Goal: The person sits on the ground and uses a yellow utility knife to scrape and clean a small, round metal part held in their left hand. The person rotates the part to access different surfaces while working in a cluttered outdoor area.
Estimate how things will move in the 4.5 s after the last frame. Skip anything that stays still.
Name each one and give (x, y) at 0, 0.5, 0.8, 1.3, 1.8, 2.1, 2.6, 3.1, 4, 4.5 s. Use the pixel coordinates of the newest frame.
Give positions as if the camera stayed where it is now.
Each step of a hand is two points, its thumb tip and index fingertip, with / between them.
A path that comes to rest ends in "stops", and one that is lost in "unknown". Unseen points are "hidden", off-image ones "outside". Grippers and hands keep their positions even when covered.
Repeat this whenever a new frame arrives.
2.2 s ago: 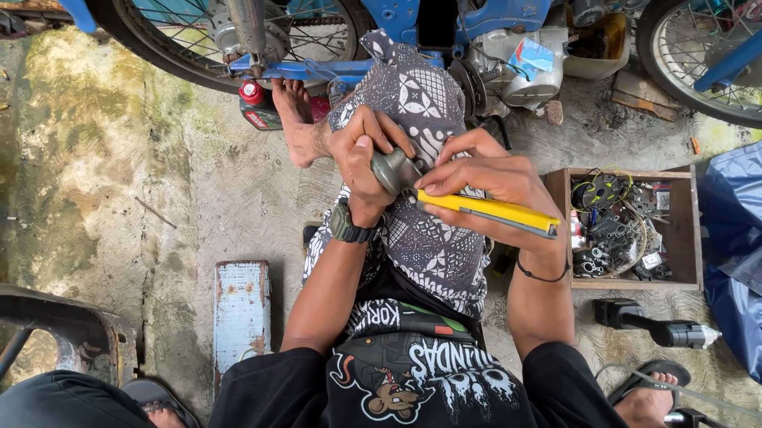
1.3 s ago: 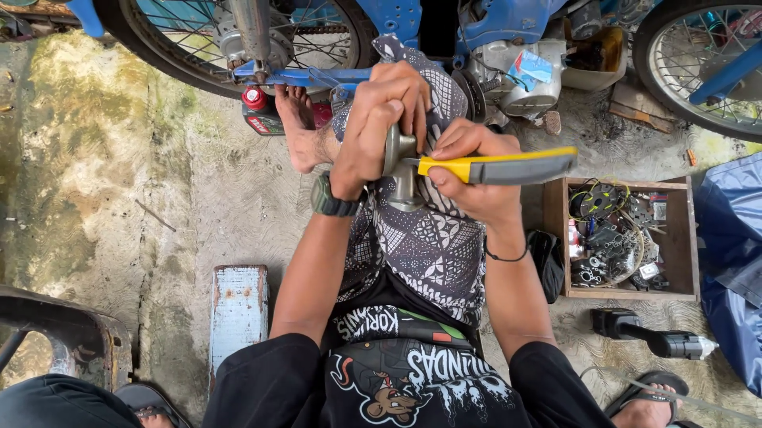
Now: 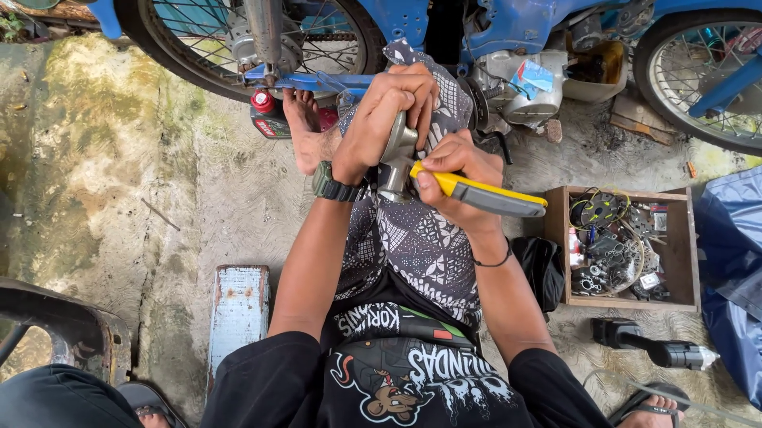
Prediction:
yellow utility knife: (476, 193) (481, 192) (480, 193) (483, 189) (484, 183) (490, 188) (477, 217) (468, 202) (473, 202) (473, 196)
right hand: (419, 167)/(429, 170) (426, 165)/(436, 169) (426, 165)/(436, 171) (428, 166)/(436, 168) (428, 165)/(436, 169) (436, 182)/(438, 163) (431, 201)/(432, 187) (426, 179)/(442, 175) (428, 182)/(441, 178) (428, 175)/(442, 172)

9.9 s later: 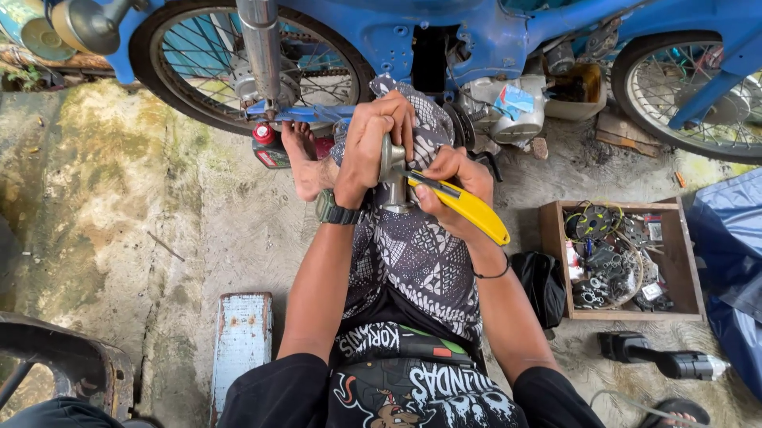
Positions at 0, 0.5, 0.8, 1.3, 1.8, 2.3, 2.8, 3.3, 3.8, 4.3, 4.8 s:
yellow utility knife: (463, 204) (468, 206) (469, 206) (466, 207) (472, 212) (473, 214) (526, 180) (510, 209) (514, 257) (507, 250) (528, 164)
round metal part with bent stem: (393, 170) (393, 170) (392, 170) (391, 170) (389, 174) (387, 184) (411, 184) (406, 186) (403, 206) (406, 192) (430, 173)
left hand: (392, 121)/(394, 147) (392, 120)/(394, 147) (394, 121)/(394, 146) (391, 122)/(391, 148) (368, 130)/(381, 151) (342, 151)/(366, 164) (422, 228)/(402, 145) (428, 202)/(378, 159) (381, 202)/(389, 166) (383, 208)/(368, 183) (457, 215)/(421, 130)
right hand: (416, 185)/(431, 185) (420, 189)/(435, 189) (420, 189)/(434, 189) (419, 189)/(432, 190) (432, 190)/(439, 174) (443, 177)/(459, 162) (515, 136)/(526, 121) (488, 159)/(510, 152) (466, 226)/(480, 216) (481, 214)/(487, 201) (500, 124)/(494, 123)

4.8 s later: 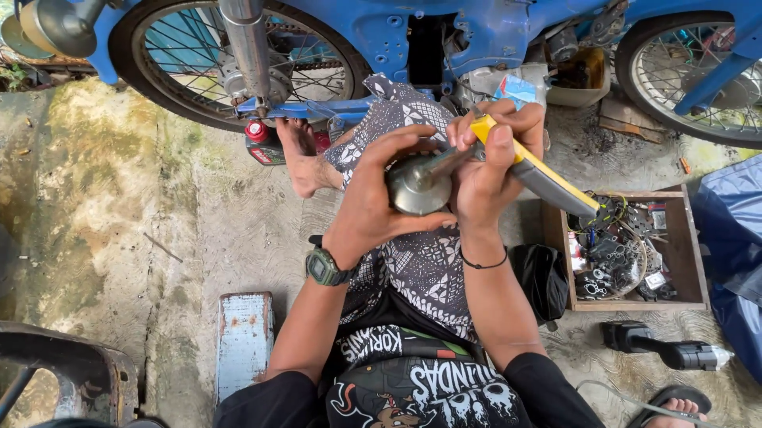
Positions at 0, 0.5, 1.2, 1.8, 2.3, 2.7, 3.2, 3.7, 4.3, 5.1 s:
yellow utility knife: (533, 169) (530, 217) (503, 220) (480, 240) (485, 236) (491, 249) (499, 249) (484, 238) (492, 266) (487, 228)
round metal part with bent stem: (427, 180) (431, 156) (433, 153) (435, 151) (437, 147) (408, 132) (421, 142) (412, 137) (395, 148) (406, 147)
left hand: (457, 223)/(417, 134) (449, 189)/(442, 137) (396, 141)/(439, 138) (392, 137)/(439, 137) (422, 164)/(434, 138) (427, 165)/(416, 131) (411, 127)/(423, 136) (425, 114)/(407, 134) (371, 116)/(382, 119) (422, 129)/(414, 131)
right hand: (503, 126)/(496, 124) (495, 173)/(502, 161) (454, 182)/(459, 182) (430, 199)/(437, 196) (439, 192)/(448, 191) (442, 207)/(452, 204) (456, 204)/(462, 204) (440, 190)/(451, 188) (440, 218)/(453, 211) (441, 186)/(448, 187)

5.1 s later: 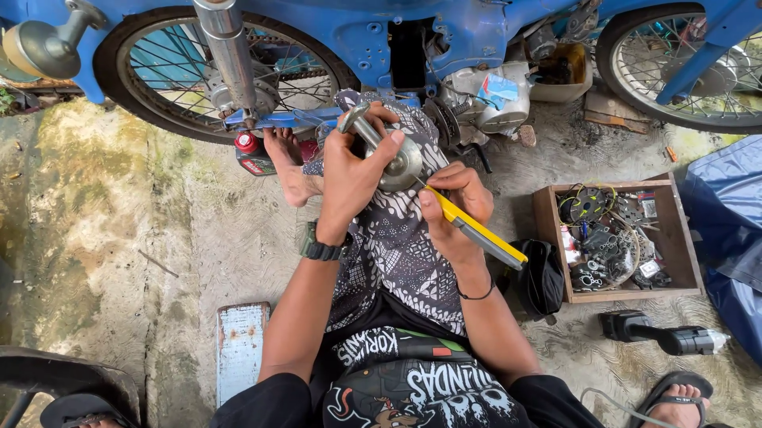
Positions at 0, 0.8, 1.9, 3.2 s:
yellow utility knife: (473, 226) (460, 235) (468, 253) (471, 247)
left hand: (403, 133)/(395, 136) (385, 116)/(395, 145) (383, 129)/(393, 159) (384, 129)/(394, 157)
right hand: (425, 188)/(432, 189) (412, 198)/(425, 201) (421, 212)/(432, 213) (425, 199)/(433, 203)

